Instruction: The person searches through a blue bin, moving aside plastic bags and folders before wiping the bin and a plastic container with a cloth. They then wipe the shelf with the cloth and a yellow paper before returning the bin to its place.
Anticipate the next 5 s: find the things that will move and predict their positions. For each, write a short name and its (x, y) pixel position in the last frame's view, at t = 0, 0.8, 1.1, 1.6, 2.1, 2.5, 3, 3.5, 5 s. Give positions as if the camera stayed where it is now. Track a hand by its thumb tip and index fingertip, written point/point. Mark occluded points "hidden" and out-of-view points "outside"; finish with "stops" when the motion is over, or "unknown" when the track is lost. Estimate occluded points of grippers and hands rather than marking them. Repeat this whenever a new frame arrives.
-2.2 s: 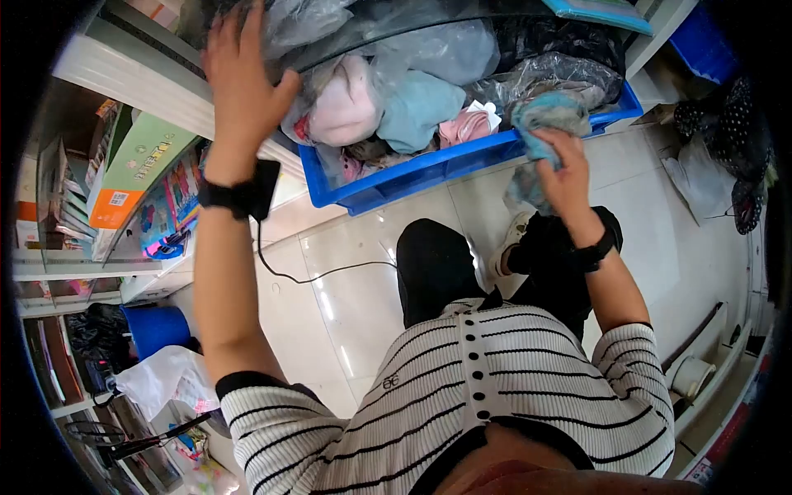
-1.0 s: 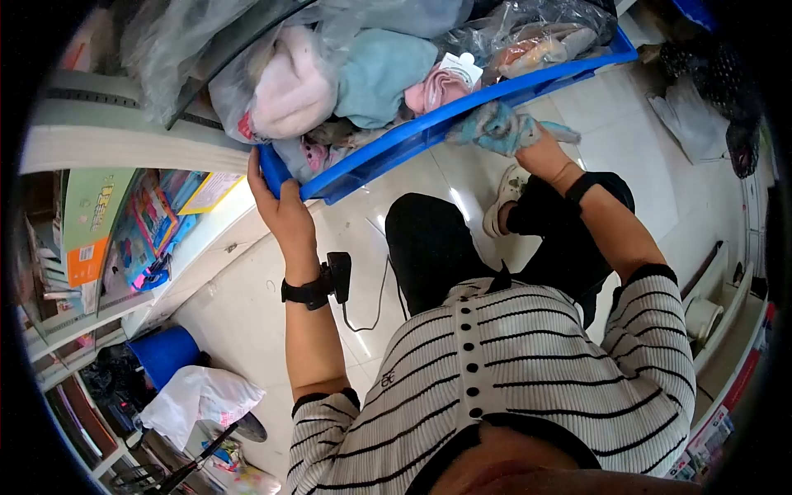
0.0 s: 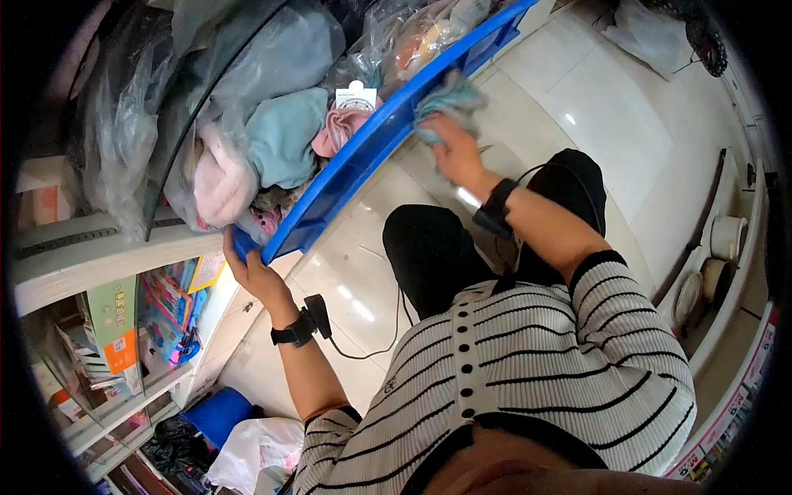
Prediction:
blue and gray cleaning cloth: (450, 105) (473, 127) (495, 61) (506, 54) (501, 94) (507, 49) (465, 90) (403, 152) (369, 204)
blue plastic bin of bagged goods: (346, 109) (360, 94) (362, 87) (359, 88) (363, 80) (360, 82) (362, 100) (359, 109) (344, 127)
right hand: (441, 140)/(429, 120) (493, 99)/(494, 82) (496, 62)/(509, 45) (500, 61)/(506, 46) (528, 54)/(532, 53) (505, 54)/(516, 39) (458, 102)/(463, 87) (398, 190)/(386, 172) (380, 211)/(379, 199)

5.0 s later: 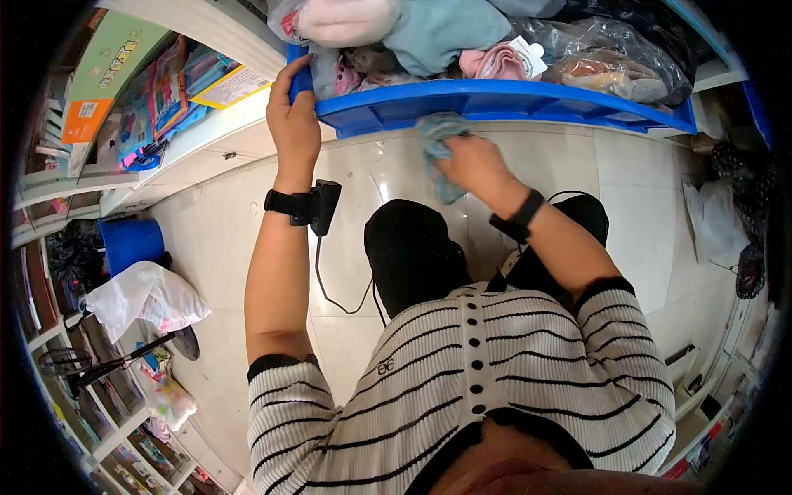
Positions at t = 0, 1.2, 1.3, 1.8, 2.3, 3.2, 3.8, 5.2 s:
blue and gray cleaning cloth: (439, 146) (409, 141) (433, 136) (522, 88) (288, 94) (464, 148) (512, 147) (701, 160)
blue plastic bin of bagged goods: (489, 68) (499, 61) (499, 59) (496, 63) (502, 59) (516, 59) (516, 59) (540, 42)
left hand: (306, 95)/(310, 61) (306, 96)/(309, 59) (306, 96)/(308, 58) (286, 88)/(286, 59) (276, 104)/(291, 89) (432, 22)/outside (400, 59)/(398, 58) (524, 101)/(536, 57)
right hand: (445, 160)/(450, 149) (418, 164)/(410, 158) (447, 164)/(441, 156) (525, 125)/(529, 97) (297, 134)/(296, 110) (476, 183)/(471, 167) (515, 183)/(520, 156) (683, 120)/(691, 116)

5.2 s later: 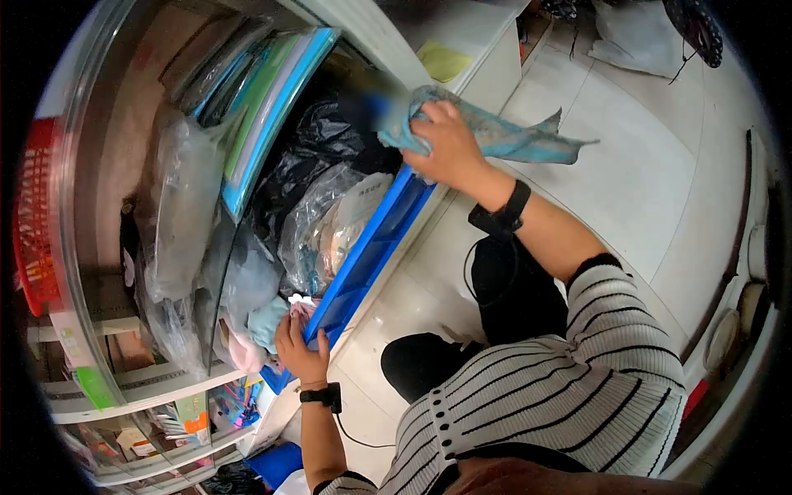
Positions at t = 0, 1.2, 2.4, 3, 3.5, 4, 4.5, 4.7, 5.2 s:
blue and gray cleaning cloth: (476, 127) (462, 179) (368, 286) (366, 286) (324, 325) (360, 291) (374, 300) (387, 290) (417, 265)
blue plastic bin of bagged goods: (316, 247) (326, 244) (294, 251) (292, 275) (293, 273) (308, 279) (305, 292) (307, 289) (313, 279)
left hand: (319, 329)/(294, 313) (302, 325)/(285, 311) (251, 305)/(231, 295) (258, 304)/(238, 293) (258, 311)/(242, 299) (277, 327)/(265, 310) (280, 331)/(267, 317) (282, 331)/(268, 315) (288, 323)/(275, 312)
right hand: (407, 153)/(411, 130) (460, 148)/(454, 158) (331, 315)/(327, 312) (330, 317)/(326, 308) (314, 351)/(313, 350) (366, 287)/(361, 283) (355, 329)/(356, 327) (334, 337)/(330, 335) (430, 255)/(430, 249)

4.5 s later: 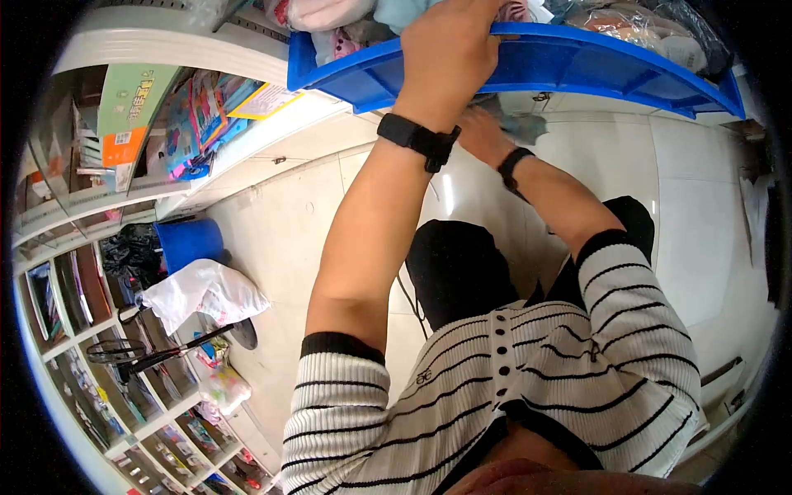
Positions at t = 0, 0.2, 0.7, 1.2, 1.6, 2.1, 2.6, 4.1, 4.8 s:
blue and gray cleaning cloth: (514, 124) (530, 127) (564, 137) (689, 149) (701, 130) (661, 102) (713, 103) (699, 144) (703, 82)
blue plastic bin of bagged goods: (520, 37) (531, 37) (555, 39) (583, 38) (667, 55) (654, 44) (653, 45) (665, 43) (664, 42)
left hand: (487, 33)/outside (489, 36)/outside (491, 39)/(511, 7) (502, 41)/(512, 10) (642, 85)/(661, 51) (635, 66)/(657, 53) (638, 68)/(657, 52) (645, 69)/(666, 55) (645, 70)/(667, 55)
right hand: (457, 133)/(457, 132) (428, 120)/(421, 116) (586, 142)/(588, 137) (703, 155)/(691, 142) (705, 136)/(702, 124) (655, 95)/(655, 97) (692, 85)/(693, 74) (707, 146)/(707, 137) (689, 68)/(688, 46)

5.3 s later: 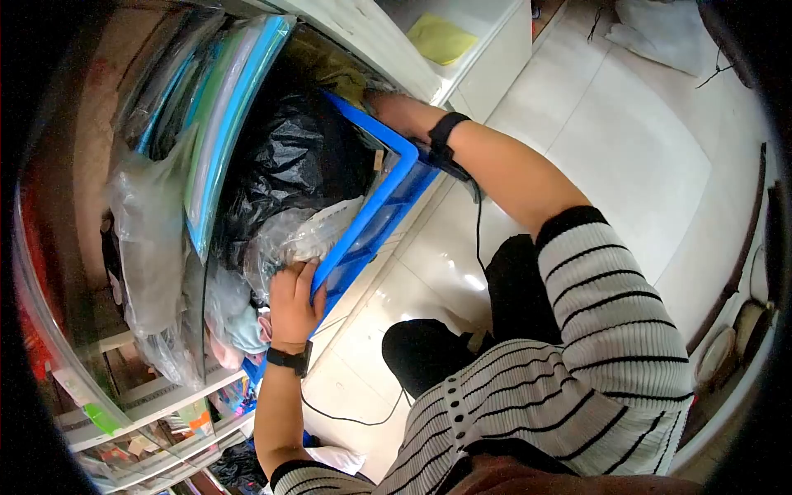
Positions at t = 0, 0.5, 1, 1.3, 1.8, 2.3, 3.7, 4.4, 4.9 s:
blue and gray cleaning cloth: (474, 132) (513, 155) (426, 100) (450, 136) (469, 152) (412, 229) (378, 272) (381, 295) (360, 296)
blue plastic bin of bagged goods: (322, 225) (316, 228) (318, 226) (317, 225) (310, 233) (292, 274) (276, 331) (295, 288) (294, 288)
left hand: (321, 284)/(315, 259) (321, 286)/(316, 262) (321, 284)/(315, 261) (319, 283)/(313, 259) (321, 282)/(314, 258) (321, 283)/(313, 260) (253, 373)/(242, 371) (253, 376)/(248, 366) (252, 377)/(248, 365)
right hand: (381, 123)/(369, 104) (532, 130)/(528, 120) (418, 137)/(392, 124) (463, 146)/(447, 134) (463, 152)/(460, 150) (433, 146)/(427, 161) (352, 240)/(341, 221) (369, 258)/(378, 250) (350, 276)/(362, 269)

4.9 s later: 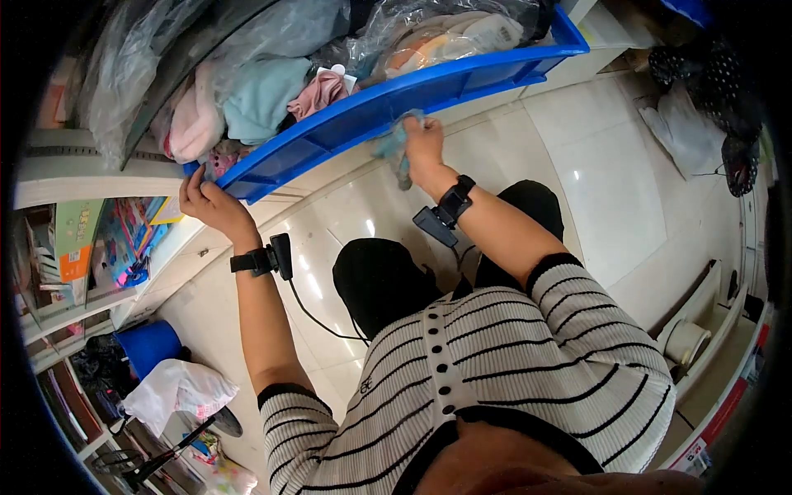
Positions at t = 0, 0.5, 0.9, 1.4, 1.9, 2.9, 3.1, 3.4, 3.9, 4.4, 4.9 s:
blue and gray cleaning cloth: (398, 146) (408, 176) (485, 130) (451, 135) (529, 103) (505, 117) (502, 118) (469, 145) (337, 193) (378, 164) (331, 199)
blue plastic bin of bagged goods: (356, 84) (359, 79) (360, 78) (361, 79) (365, 76) (360, 81) (363, 75) (361, 87) (348, 94) (335, 101) (316, 115)
left hand: (202, 183)/(203, 166) (202, 184)/(203, 167) (202, 184)/(204, 166) (203, 185)/(202, 168) (204, 185)/(202, 168) (204, 186)/(200, 170) (206, 186)/(202, 170) (207, 186)/(201, 168) (203, 188)/(199, 169) (204, 187)/(189, 170) (206, 193)/(215, 185)
right hand: (408, 117)/(417, 120) (399, 133)/(403, 136) (512, 84)/(516, 89) (477, 94)/(485, 96) (553, 75)/(557, 78) (530, 79)/(523, 83) (529, 79)/(523, 82) (480, 108)/(478, 111) (341, 151)/(338, 155) (383, 123)/(387, 129) (326, 158)/(327, 161)

